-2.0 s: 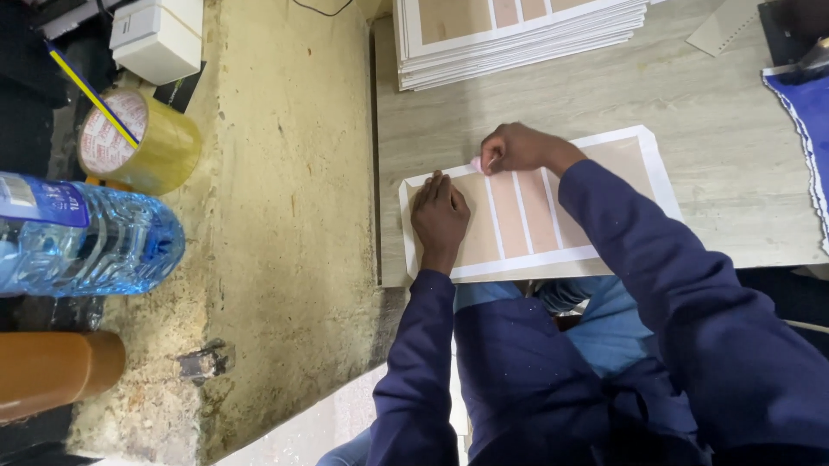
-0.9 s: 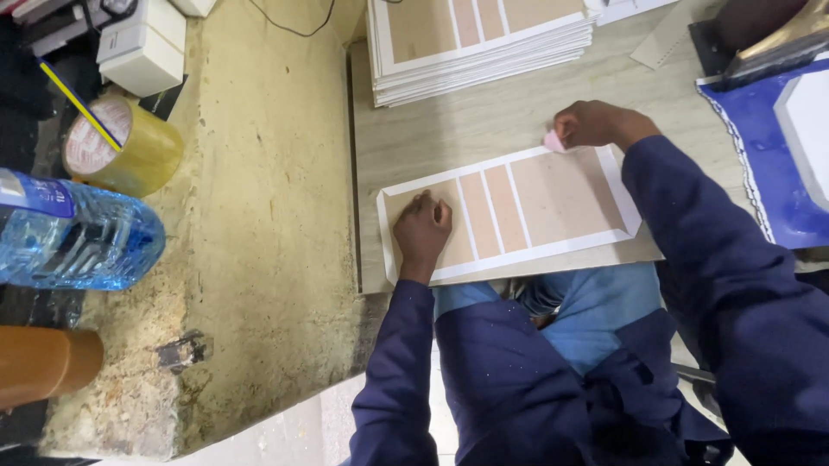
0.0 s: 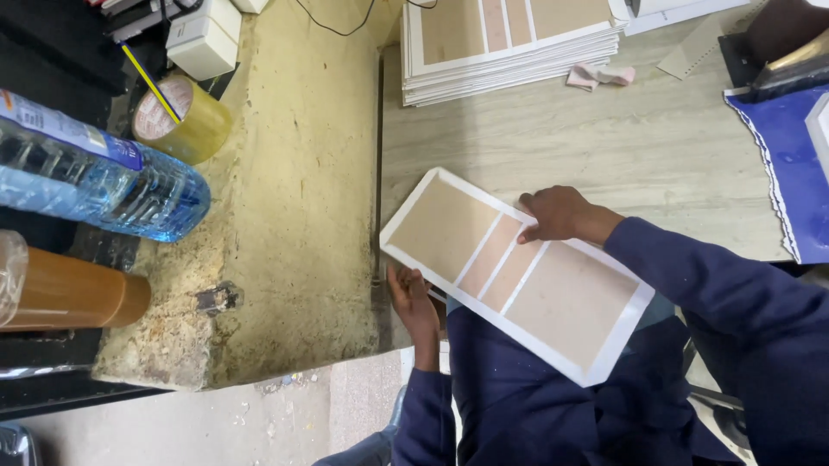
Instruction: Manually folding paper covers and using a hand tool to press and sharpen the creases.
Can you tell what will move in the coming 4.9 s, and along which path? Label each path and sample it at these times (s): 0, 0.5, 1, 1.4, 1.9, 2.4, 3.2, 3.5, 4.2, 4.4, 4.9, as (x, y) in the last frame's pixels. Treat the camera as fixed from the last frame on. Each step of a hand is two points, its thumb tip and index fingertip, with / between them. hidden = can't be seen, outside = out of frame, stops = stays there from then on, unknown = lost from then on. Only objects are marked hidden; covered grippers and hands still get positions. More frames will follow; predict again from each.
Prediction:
white paper cover with brown cardboard panels: (508, 269) (506, 255) (506, 254) (505, 256) (504, 256) (504, 254) (519, 257) (523, 254) stops
small pink cloth: (598, 78) (598, 78) (598, 78) (598, 78) (598, 78) (598, 78) (598, 78) (598, 78) (598, 78) (598, 78) (566, 85)
left hand: (416, 269)/(389, 262) (418, 194)/(426, 184) (418, 182)/(419, 172) (417, 182)/(417, 177) (418, 185)/(420, 176) (418, 183)/(428, 188) (452, 168)/(453, 166) (463, 176)/(465, 173) (478, 182)/(480, 168) (488, 175)/(483, 157) (493, 174)/(491, 162)
right hand: (520, 239)/(530, 207) (551, 146)/(541, 140) (533, 141)/(531, 135) (538, 143)/(529, 146) (536, 140)/(530, 145) (537, 140)/(530, 145) (515, 157)/(518, 143) (473, 175)/(483, 160) (489, 174)/(516, 148) (494, 174)/(517, 152) (578, 94)/(564, 80)

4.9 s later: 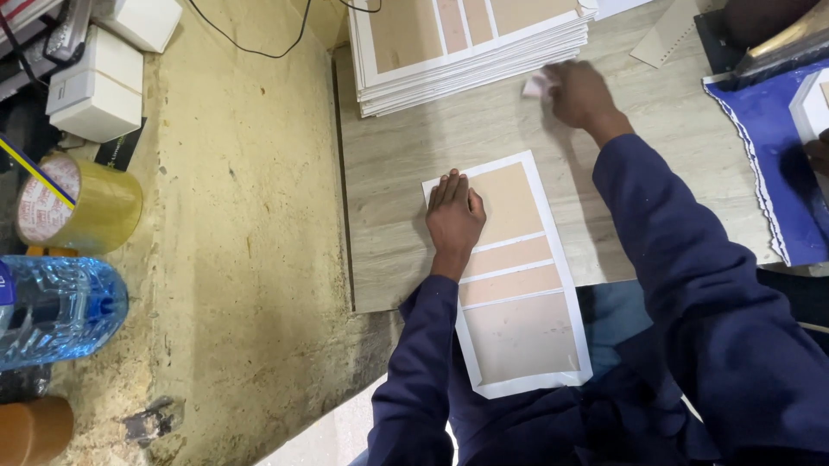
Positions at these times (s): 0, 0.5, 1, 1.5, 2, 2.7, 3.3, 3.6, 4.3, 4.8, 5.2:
white paper cover with brown cardboard panels: (508, 271) (507, 271) (505, 269) (505, 265) (436, 305) (515, 278) (514, 275) (514, 277) (520, 279) stops
small pink cloth: (538, 85) (497, 155) (439, 152) (470, 102) stops
left hand: (467, 191)/(464, 178) (467, 193)/(467, 187) (469, 213)/(473, 210) (400, 227)/(405, 219) (406, 230)/(406, 222) (415, 187)/(425, 175) (421, 183)/(424, 175) (427, 181)/(427, 173) (427, 197)/(435, 191) (429, 194)/(437, 198) (434, 190)/(440, 186)
right hand: (551, 94)/(535, 78) (502, 154)/(495, 155) (459, 157)/(437, 135) (460, 359)/(460, 363) (542, 214)/(525, 188) (548, 148)/(540, 139) (553, 145)/(552, 148) (555, 152)/(549, 157) (559, 149)/(554, 154) (566, 155)/(560, 160) (564, 156)/(547, 159)

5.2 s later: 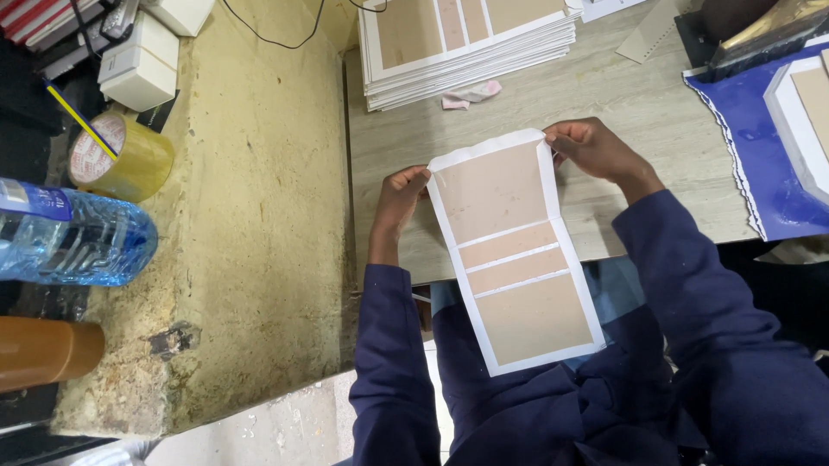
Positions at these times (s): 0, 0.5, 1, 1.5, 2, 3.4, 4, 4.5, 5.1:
white paper cover with brown cardboard panels: (510, 252) (512, 250) (507, 251) (510, 252) (508, 253) (510, 246) (511, 252) (505, 244) (507, 181)
small pink cloth: (470, 95) (470, 95) (470, 95) (470, 95) (470, 95) (453, 164) (577, 120) (579, 125) (641, 114)
left hand: (431, 172)/(437, 169) (434, 172)/(437, 167) (456, 185)/(450, 166) (459, 187)/(460, 174) (471, 182)/(468, 162) (471, 185)/(471, 199) (438, 282)/(438, 297) (476, 230)/(461, 206) (508, 227)/(508, 183)
right hand: (551, 140)/(535, 144) (472, 178)/(477, 149) (466, 186)/(468, 178) (475, 178)/(495, 151) (487, 177)/(497, 170) (465, 174)/(467, 173) (576, 139)/(585, 141) (576, 142)/(581, 143) (647, 111)/(647, 112)

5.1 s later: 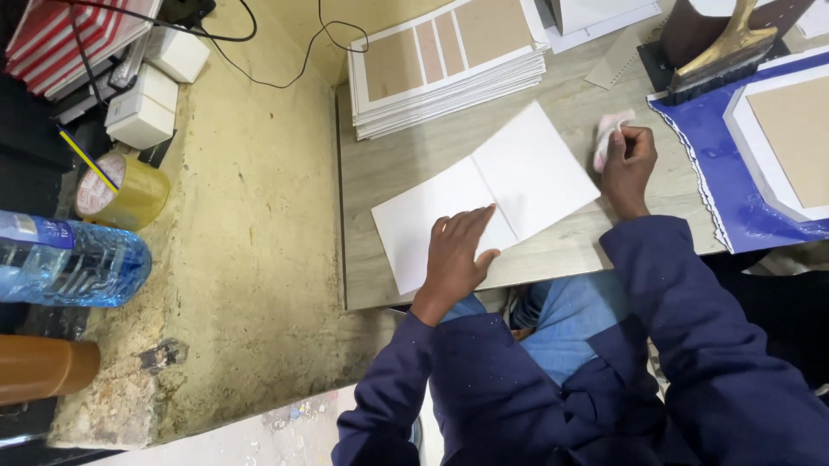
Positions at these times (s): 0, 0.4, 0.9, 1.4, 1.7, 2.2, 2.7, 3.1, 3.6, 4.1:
small pink cloth: (609, 135) (503, 201) (470, 135) (499, 179) (550, 124) (607, 167) (579, 169) (582, 169) (505, 154) (479, 143)
left hand: (488, 244)/(485, 203) (440, 210)/(414, 193) stops
right hand: (617, 131)/(618, 132) (513, 224)/(510, 221) (479, 157)/(479, 161) (501, 201)/(508, 201) (531, 139)/(541, 141) (594, 183)/(597, 183) (564, 188)/(571, 194) (561, 187)/(567, 194) (493, 177)/(497, 179) (471, 167)/(476, 166)

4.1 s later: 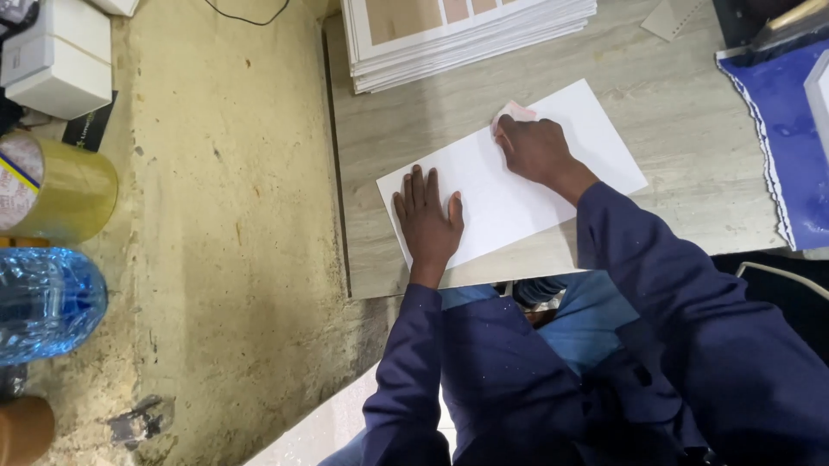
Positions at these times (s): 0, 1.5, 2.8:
small pink cloth: (513, 115) (468, 123) (511, 192)
left hand: (457, 196)/(432, 173) (445, 200)/(432, 174) (436, 202)/(431, 174)
right hand: (496, 142)/(501, 139) (464, 151)/(466, 155) (511, 225)/(500, 216)

